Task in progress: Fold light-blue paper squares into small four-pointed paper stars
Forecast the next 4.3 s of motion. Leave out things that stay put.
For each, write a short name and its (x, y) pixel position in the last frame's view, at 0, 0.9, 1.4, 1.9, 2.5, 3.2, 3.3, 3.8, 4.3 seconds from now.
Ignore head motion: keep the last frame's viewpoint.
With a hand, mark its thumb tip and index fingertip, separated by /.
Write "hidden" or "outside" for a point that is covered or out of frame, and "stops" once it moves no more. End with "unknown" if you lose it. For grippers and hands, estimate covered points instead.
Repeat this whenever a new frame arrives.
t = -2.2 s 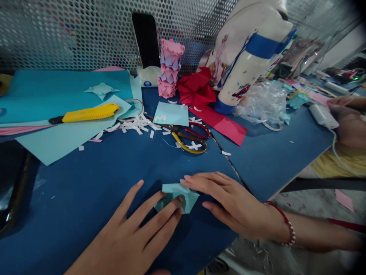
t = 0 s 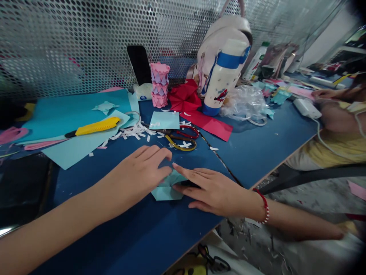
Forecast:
left hand: (160, 168)/(164, 174) (160, 175)/(169, 175) (161, 191)/(168, 185) (154, 190)/(167, 188) (154, 199)/(170, 188) (154, 201)/(165, 187) (152, 200)/(165, 187) (154, 204)/(168, 193) (152, 208)/(168, 194)
right hand: (186, 204)/(175, 188) (185, 208)/(176, 190) (184, 211)/(175, 191) (184, 210)/(173, 190) (185, 209)/(173, 191) (184, 201)/(173, 189) (185, 200)/(174, 190) (189, 193)/(171, 191) (190, 190)/(171, 189)

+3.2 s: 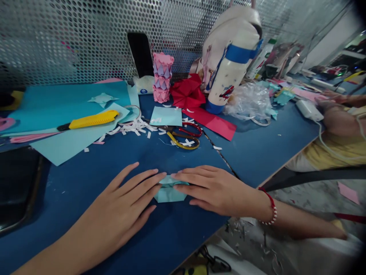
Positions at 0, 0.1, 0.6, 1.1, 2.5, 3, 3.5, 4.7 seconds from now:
partly folded light-blue origami paper: (170, 188) (171, 189) (171, 189) (171, 189) (167, 197) (164, 194) (167, 197) (167, 196)
left hand: (155, 202)/(166, 187) (153, 201)/(167, 186) (155, 206)/(169, 193) (153, 209)/(169, 194) (154, 235)/(164, 210) unknown
right hand: (187, 202)/(174, 189) (188, 201)/(175, 190) (193, 194)/(173, 191) (193, 191)/(173, 189) (157, 185)/(161, 177) (154, 184)/(164, 178) (153, 185)/(164, 178) (150, 172)/(158, 171)

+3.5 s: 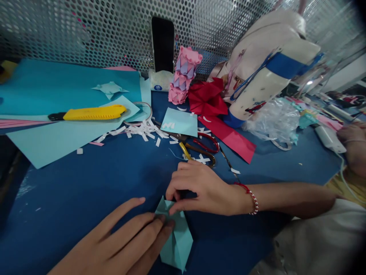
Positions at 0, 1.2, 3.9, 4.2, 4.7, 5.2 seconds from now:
right hand: (160, 219)/(172, 203) (157, 196)/(166, 193) (175, 205)/(170, 203) (179, 203)/(170, 204) (179, 203)/(168, 205) (176, 196)/(169, 204)

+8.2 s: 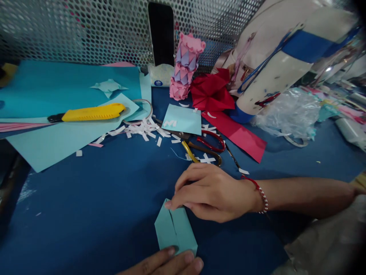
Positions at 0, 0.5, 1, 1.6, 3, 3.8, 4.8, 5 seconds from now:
partly folded light-blue origami paper: (175, 231) (182, 244) (179, 239) (178, 240) (170, 244) (172, 233) (173, 232) (172, 237)
right hand: (183, 201)/(171, 211) (187, 204)/(172, 213) (182, 231)/(172, 222) (179, 239)/(174, 233) (164, 249)/(160, 228) (183, 218)/(180, 206) (180, 219)/(178, 210) (184, 228)/(172, 224)

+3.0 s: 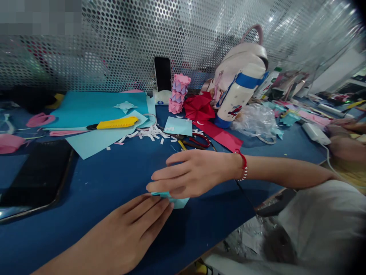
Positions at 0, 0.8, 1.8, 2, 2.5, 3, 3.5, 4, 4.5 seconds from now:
left hand: (158, 228)/(171, 214) (153, 212)/(172, 205) (157, 213)/(171, 206) (158, 215)/(171, 206) (157, 214)/(171, 203) (157, 208)/(166, 203) (157, 208)/(167, 206) (158, 218)/(170, 209) (157, 209)/(163, 204)
right hand: (167, 196)/(164, 192) (179, 183)/(177, 180) (177, 184)/(176, 182) (179, 188)/(172, 187) (189, 190)/(178, 193) (180, 216)/(176, 211) (178, 208)/(175, 210) (180, 207)/(175, 212) (174, 211)/(166, 207)

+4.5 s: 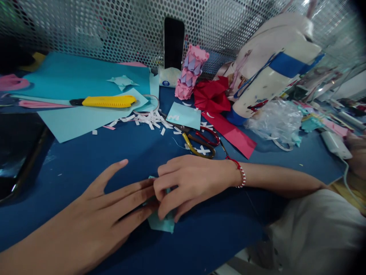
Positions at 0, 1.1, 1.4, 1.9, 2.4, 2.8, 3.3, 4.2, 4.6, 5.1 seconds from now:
partly folded light-blue origami paper: (161, 205) (153, 196) stops
left hand: (147, 220)/(156, 210) (133, 209)/(158, 198) (137, 208)/(162, 194) (132, 203)/(157, 199) (139, 215)/(153, 212) (141, 218)/(154, 214) (137, 222)/(162, 214) (142, 218)/(164, 205) (141, 214)/(163, 206) (147, 219)/(165, 210)
right hand: (169, 222)/(159, 215) (161, 223)/(153, 211) (161, 226)/(158, 211) (159, 226)/(160, 211) (163, 225)/(159, 217) (164, 225)/(160, 217) (160, 227)/(165, 210) (165, 197)/(171, 196) (175, 200)/(173, 197) (174, 201)/(174, 195)

